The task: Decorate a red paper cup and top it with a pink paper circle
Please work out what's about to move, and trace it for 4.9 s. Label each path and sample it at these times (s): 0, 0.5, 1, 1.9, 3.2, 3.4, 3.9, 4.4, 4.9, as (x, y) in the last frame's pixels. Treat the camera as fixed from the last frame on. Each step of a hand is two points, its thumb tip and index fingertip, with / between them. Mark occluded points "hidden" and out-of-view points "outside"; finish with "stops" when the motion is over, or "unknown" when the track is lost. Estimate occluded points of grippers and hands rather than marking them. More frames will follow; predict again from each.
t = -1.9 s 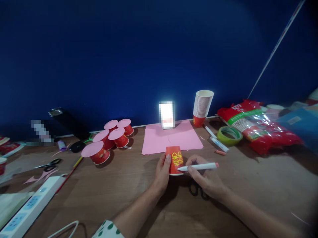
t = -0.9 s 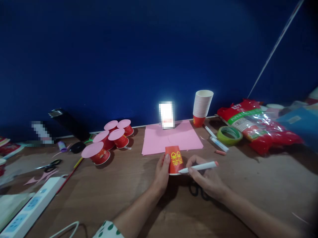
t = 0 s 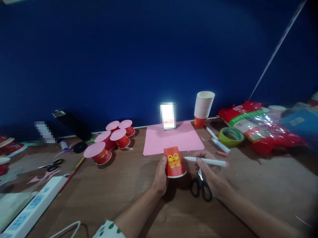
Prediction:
white marker with pink end: (207, 161) (204, 165) (203, 172) (200, 172) (199, 155) (199, 160) (197, 160) stops
right hand: (196, 158)/(196, 158) (193, 161)/(191, 159) (192, 167)/(187, 159) (191, 167)/(185, 160) (186, 152)/(183, 149) (187, 157)/(186, 156) (186, 158)/(184, 156) stops

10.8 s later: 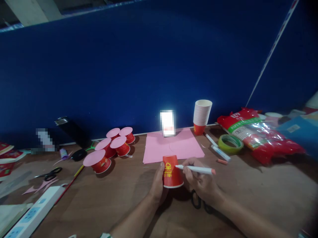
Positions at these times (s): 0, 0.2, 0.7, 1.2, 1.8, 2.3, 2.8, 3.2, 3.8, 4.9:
white marker with pink end: (196, 169) (196, 169) (195, 170) (194, 170) (196, 168) (196, 167) (196, 168) (195, 169) (196, 170) (191, 175)
right hand: (185, 167)/(184, 170) (185, 167)/(184, 171) (184, 168)/(182, 169) (184, 168)/(181, 169) (185, 166)/(183, 168) (186, 164)/(184, 166) (185, 166)/(184, 167) (185, 167)/(184, 170) (185, 168)/(183, 171) (183, 172)/(178, 167)

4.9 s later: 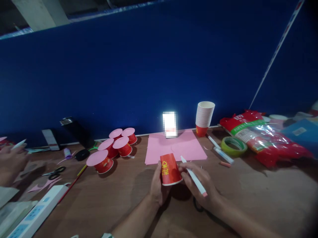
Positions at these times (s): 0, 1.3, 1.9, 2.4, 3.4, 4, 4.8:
red paper cup with yellow print: (170, 169) (169, 164) (171, 161) (171, 161) (173, 161) (175, 162) (176, 164)
white marker with pink end: (194, 177) (192, 174) (192, 171) (193, 169) (202, 169) (201, 169) (195, 174)
left hand: (162, 161)/(174, 161) (162, 161)/(170, 158) (164, 163)/(170, 158) (173, 167)/(170, 156) (176, 166)/(173, 159) (176, 167)/(172, 159) (180, 171)/(175, 160)
right hand: (185, 174)/(180, 168) (185, 170)/(180, 163) (187, 167)/(181, 161) (187, 165)/(183, 159) (194, 166)/(187, 157) (192, 166)/(188, 162) (188, 171)/(181, 166)

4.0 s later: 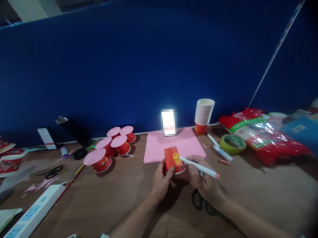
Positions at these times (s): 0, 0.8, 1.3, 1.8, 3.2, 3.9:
white marker with pink end: (200, 167) (194, 172) (193, 172) (193, 172) (193, 172) (196, 169)
left hand: (174, 165)/(171, 157) (179, 169)/(174, 158) (179, 170)/(175, 159) unknown
right hand: (191, 164)/(187, 160) (187, 170)/(180, 165) (187, 169)/(181, 164) (187, 169)/(180, 164) (187, 169)/(182, 167) (188, 166)/(183, 163)

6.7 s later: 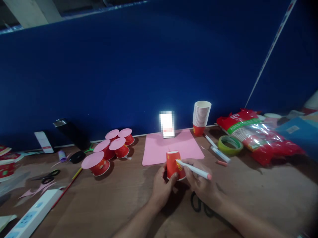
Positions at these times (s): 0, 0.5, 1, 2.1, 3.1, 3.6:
red paper cup with yellow print: (174, 165) (174, 164) hidden (168, 161) (168, 159) (171, 158)
right hand: (186, 166)/(181, 166) (187, 167)/(182, 167) (186, 167)/(183, 167) (185, 165)/(183, 158) (184, 165)/(182, 155) (186, 163)/(184, 154)

